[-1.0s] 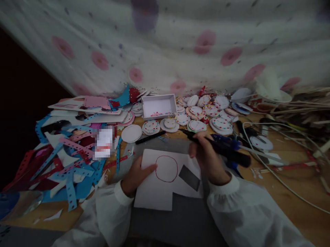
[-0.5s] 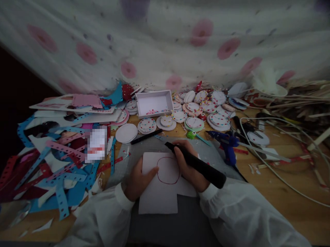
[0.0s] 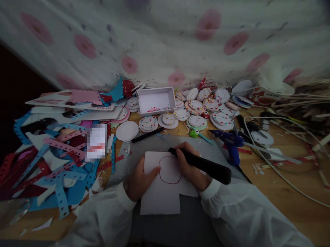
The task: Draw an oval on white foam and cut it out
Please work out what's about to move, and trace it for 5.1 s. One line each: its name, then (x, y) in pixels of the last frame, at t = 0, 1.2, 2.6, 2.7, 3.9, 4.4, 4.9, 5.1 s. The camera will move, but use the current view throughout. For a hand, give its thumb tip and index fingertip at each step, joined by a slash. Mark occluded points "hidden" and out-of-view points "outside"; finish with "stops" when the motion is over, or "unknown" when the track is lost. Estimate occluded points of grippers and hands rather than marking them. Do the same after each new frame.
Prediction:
white foam sheet with red oval: (164, 180) (164, 181) (163, 181) (163, 181) (162, 193) (161, 190) (170, 189) (170, 189)
black craft knife: (201, 164) (200, 163) (206, 157) (212, 156) (195, 164) (202, 166) (209, 166) (205, 164)
left hand: (160, 165)/(155, 157) (160, 165)/(156, 157) (160, 165)/(156, 157) (160, 164)/(156, 157) (149, 173)/(165, 164) (147, 169)/(165, 164) (113, 140)/(113, 133) (104, 135)/(90, 134)
right hand: (177, 149)/(175, 152) (177, 155)/(174, 155) (184, 152)/(181, 153) (188, 148)/(184, 149) (180, 141)/(177, 134) (186, 141)/(184, 133) (194, 140)/(193, 133) (190, 141)/(189, 134)

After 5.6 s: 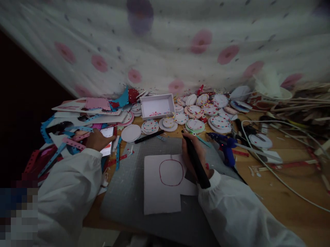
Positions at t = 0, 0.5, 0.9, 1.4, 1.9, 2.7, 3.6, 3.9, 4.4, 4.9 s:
white foam sheet with red oval: (165, 183) (165, 183) (166, 185) (168, 188) (142, 187) (153, 170) (157, 182) stops
black craft knife: (195, 160) (193, 160) (192, 158) (188, 159) (190, 153) (218, 178) (192, 175) (193, 175) (194, 173) (197, 175)
left hand: (117, 135)/(101, 132) (135, 144)/(128, 133) (181, 175)/(170, 159) (179, 174)/(166, 161) (144, 168)/(132, 166) (156, 142)/(151, 148) (160, 149)/(157, 157) stops
right hand: (184, 141)/(183, 135) (182, 141)/(181, 135) (181, 140)/(180, 135) (180, 142)/(179, 135) (184, 135)/(184, 128) (193, 152)/(193, 140) (170, 159)/(168, 158) (169, 159)/(167, 160) (170, 160)/(167, 161) (171, 162)/(169, 163)

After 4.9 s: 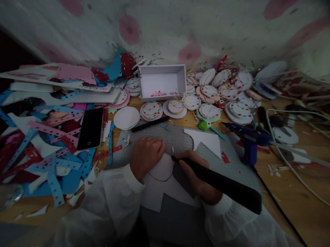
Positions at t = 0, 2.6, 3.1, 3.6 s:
white foam sheet with red oval: (159, 181) (143, 197) (147, 198) outside
black craft knife: (218, 182) (210, 203) (205, 200) (253, 245)
right hand: (180, 160)/(177, 161) (187, 190)/(195, 170) (196, 193)/(199, 169) outside/(253, 211)

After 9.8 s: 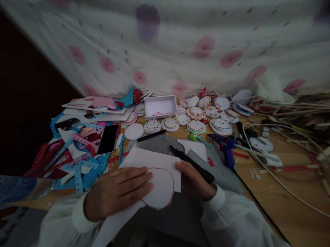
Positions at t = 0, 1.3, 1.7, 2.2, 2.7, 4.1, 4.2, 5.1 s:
white foam sheet with red oval: (152, 175) (157, 157) (158, 156) (158, 159) (150, 168) (139, 155) (138, 151) (129, 149)
black craft knife: (193, 165) (193, 165) (193, 165) (193, 165) (193, 165) (186, 162) stops
left hand: (134, 189)/(153, 187) (149, 174)/(161, 171) (145, 159)/(150, 158) (160, 172)/(159, 181) (134, 160)/(144, 163) (136, 161)/(133, 164) (136, 157)/(128, 164) (128, 143)/(130, 139)

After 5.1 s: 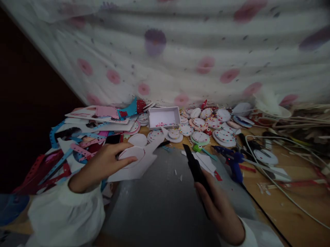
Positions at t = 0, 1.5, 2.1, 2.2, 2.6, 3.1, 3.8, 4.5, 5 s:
white foam sheet with red oval: (137, 163) (156, 163) (156, 163) (156, 164) (157, 163) (143, 161) (157, 192) (163, 187) (171, 185)
black craft knife: (199, 177) (175, 169) (175, 169) (175, 170) (174, 171) (226, 185) (198, 188) (236, 192) (219, 171)
left hand: (136, 157)/(137, 151) (157, 155)/(155, 156) (157, 156)/(155, 155) (157, 155)/(155, 155) (158, 156)/(155, 155) (145, 148)/(142, 147) (151, 175)/(151, 166) (164, 168)/(167, 160) (178, 202)/(173, 160)
right hand: (197, 185)/(194, 168) (177, 180)/(172, 158) (177, 179)/(171, 158) (177, 179)/(171, 159) (177, 183)/(172, 161) (222, 182)/(222, 166) (191, 181)/(190, 176) (231, 173)/(216, 163) (200, 158)/(198, 148)

